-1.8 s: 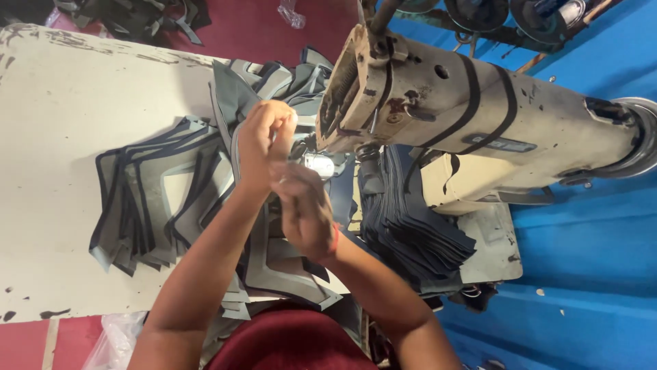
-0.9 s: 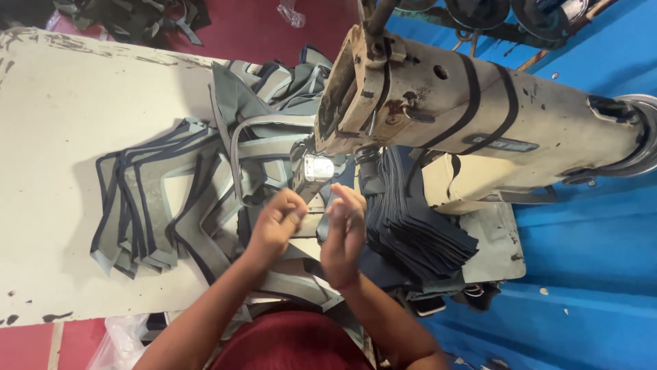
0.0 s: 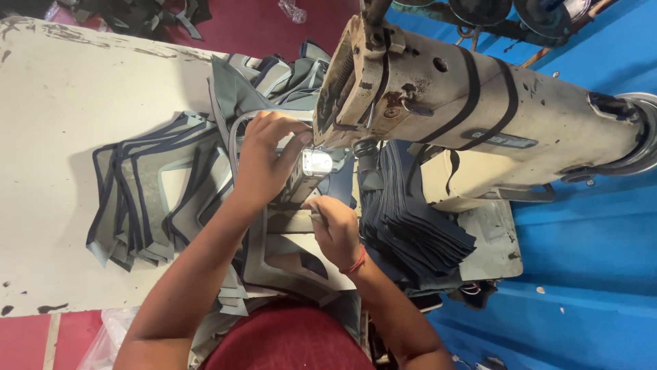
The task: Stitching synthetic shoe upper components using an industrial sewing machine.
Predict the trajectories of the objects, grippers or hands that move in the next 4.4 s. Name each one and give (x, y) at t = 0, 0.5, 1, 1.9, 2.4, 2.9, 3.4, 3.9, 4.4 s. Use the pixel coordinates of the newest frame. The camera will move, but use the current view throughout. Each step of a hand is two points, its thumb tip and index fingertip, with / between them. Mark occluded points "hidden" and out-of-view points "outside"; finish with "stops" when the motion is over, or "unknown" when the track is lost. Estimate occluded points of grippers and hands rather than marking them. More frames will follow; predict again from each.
small thread snips: (319, 215) (322, 207) (327, 210) (328, 231) (319, 228) (306, 254) (277, 295) (297, 291) (304, 294)
left hand: (306, 138)/(305, 132) (314, 119)/(304, 119) (302, 112)/(319, 113) (303, 126)/(314, 123) (315, 122)/(328, 118) (289, 125)/(308, 123) (299, 145)/(303, 129) (282, 251)/(282, 247) (283, 298)/(290, 290)
right hand: (316, 211)/(307, 205) (312, 202)/(306, 195) (313, 201)/(304, 195) (320, 216)/(312, 213) (306, 215)/(297, 214) (308, 238)/(305, 233) (284, 291)/(286, 286) (304, 279)/(291, 268) (311, 295)/(308, 295)

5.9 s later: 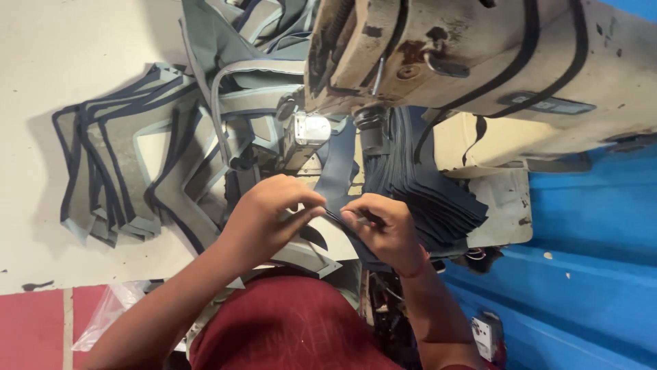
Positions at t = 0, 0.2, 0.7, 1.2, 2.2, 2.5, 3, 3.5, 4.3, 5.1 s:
small thread snips: (354, 217) (342, 217) (344, 204) (331, 214) (333, 224) (345, 211) (321, 148) (311, 225) (314, 220) hidden
left hand: (319, 210)/(317, 199) (311, 217)/(309, 209) (301, 177)/(294, 171) (294, 138)/(290, 135) (292, 141)/(290, 139) (292, 141)/(289, 137) (295, 136)/(292, 135) (299, 172)/(296, 172) (278, 75)/(304, 77) (277, 127)/(279, 99)
right hand: (345, 216)/(346, 214) (325, 215)/(328, 210) (317, 201)/(319, 198) (306, 214)/(307, 214) (309, 221)/(317, 191) (327, 196)/(329, 176) (309, 136)/(309, 121) (299, 223)/(298, 220) (293, 232)/(291, 233) (422, 229)/(414, 229)

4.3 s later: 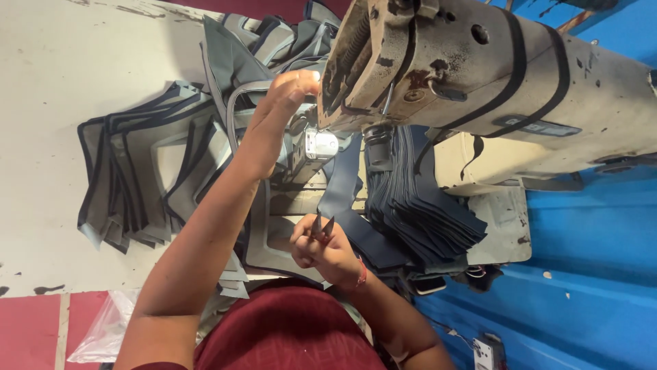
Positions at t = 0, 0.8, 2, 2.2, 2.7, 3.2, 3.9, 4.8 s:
small thread snips: (321, 229) hidden (478, 206) stops
grey shoe upper with navy trim: (261, 257) (261, 257) (239, 241) (248, 230) (274, 223) (252, 232) (244, 233) (273, 227)
left hand: (295, 94)/(317, 96) (291, 140)/(293, 114) (238, 190)/(230, 197) (231, 195)/(235, 196) (250, 240)/(240, 230) (250, 207)/(264, 202) (249, 220)/(263, 210) (256, 130)/(240, 132)
right hand: (301, 240)/(298, 241) (424, 241)/(416, 240) (255, 268)/(260, 232) (265, 254)/(270, 243) (299, 235)/(301, 227) (286, 237)/(291, 230) (274, 235)/(282, 218) (297, 230)/(297, 240)

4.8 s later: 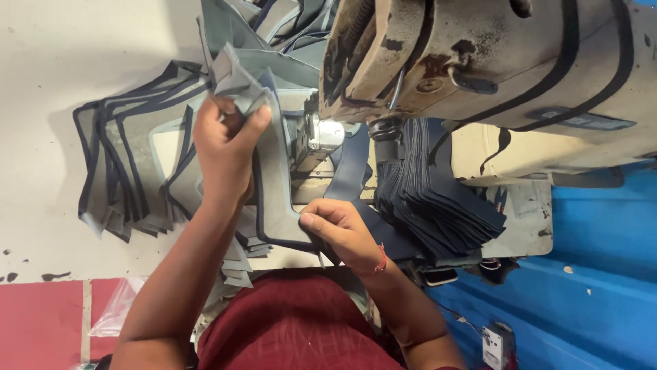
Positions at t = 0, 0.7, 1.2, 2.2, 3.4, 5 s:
grey shoe upper with navy trim: (278, 222) (281, 248) (290, 267) (298, 229) (319, 142) (323, 124)
left hand: (262, 111)/(245, 113) (303, 151)/(300, 129) (309, 160)/(300, 130) (303, 171)/(309, 149) (298, 106)/(299, 96) (302, 83)/(303, 73)
right hand: (306, 219)/(306, 229) (298, 254)/(295, 263) (305, 261)/(301, 270) (320, 235)/(315, 243) (324, 153)/(319, 161) unknown

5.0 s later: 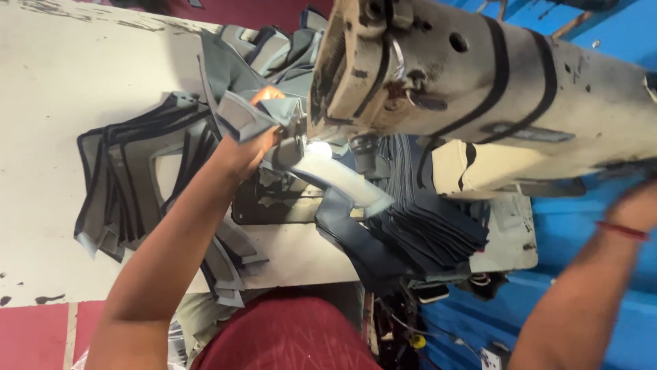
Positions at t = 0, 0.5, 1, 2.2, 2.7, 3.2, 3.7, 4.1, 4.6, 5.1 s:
grey shoe upper with navy trim: (300, 159) (245, 278) (248, 258) (261, 246) (264, 256) (267, 256) (278, 243) (298, 239) (280, 242) (298, 236)
shiny metal bobbin cover plate: (319, 151) (319, 151) (319, 151) (319, 151) (319, 151) (319, 151) (319, 151) (315, 155) (329, 157) (338, 168)
left hand: (285, 122)/(286, 114) (261, 202)/(268, 198) (256, 219)/(248, 199) (263, 223)/(251, 207) (264, 219)/(251, 213) (263, 220)/(261, 215) (265, 183)/(257, 175) (257, 210)/(249, 205) (225, 218)/(207, 212) (258, 209)/(258, 204)

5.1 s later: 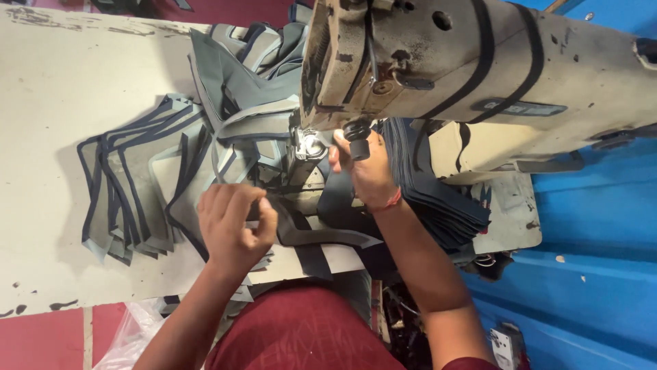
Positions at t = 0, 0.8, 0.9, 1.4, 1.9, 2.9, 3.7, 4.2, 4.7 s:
shiny metal bobbin cover plate: (338, 154) (343, 189) (344, 193) (346, 209) stops
small round metal bobbin case: (313, 145) (313, 188) (313, 193) (314, 217) (317, 219) (383, 224) (378, 233) (385, 235) (404, 264)
left hand: (259, 200)/(259, 195) (299, 155)/(302, 133) (300, 157)/(306, 126) (315, 227)/(316, 210) (322, 227)/(324, 212) (383, 210)/(384, 222) (377, 222)/(377, 233) (384, 225)/(383, 235) (404, 256)/(399, 264)
right hand: (339, 135)/(337, 144) (344, 147)/(341, 157) (340, 179)/(340, 187) (516, 160)/(520, 152) (514, 146)/(512, 140) (534, 150)/(539, 148) (543, 221)/(545, 219) (464, 284)/(459, 281) (396, 265)/(414, 249)

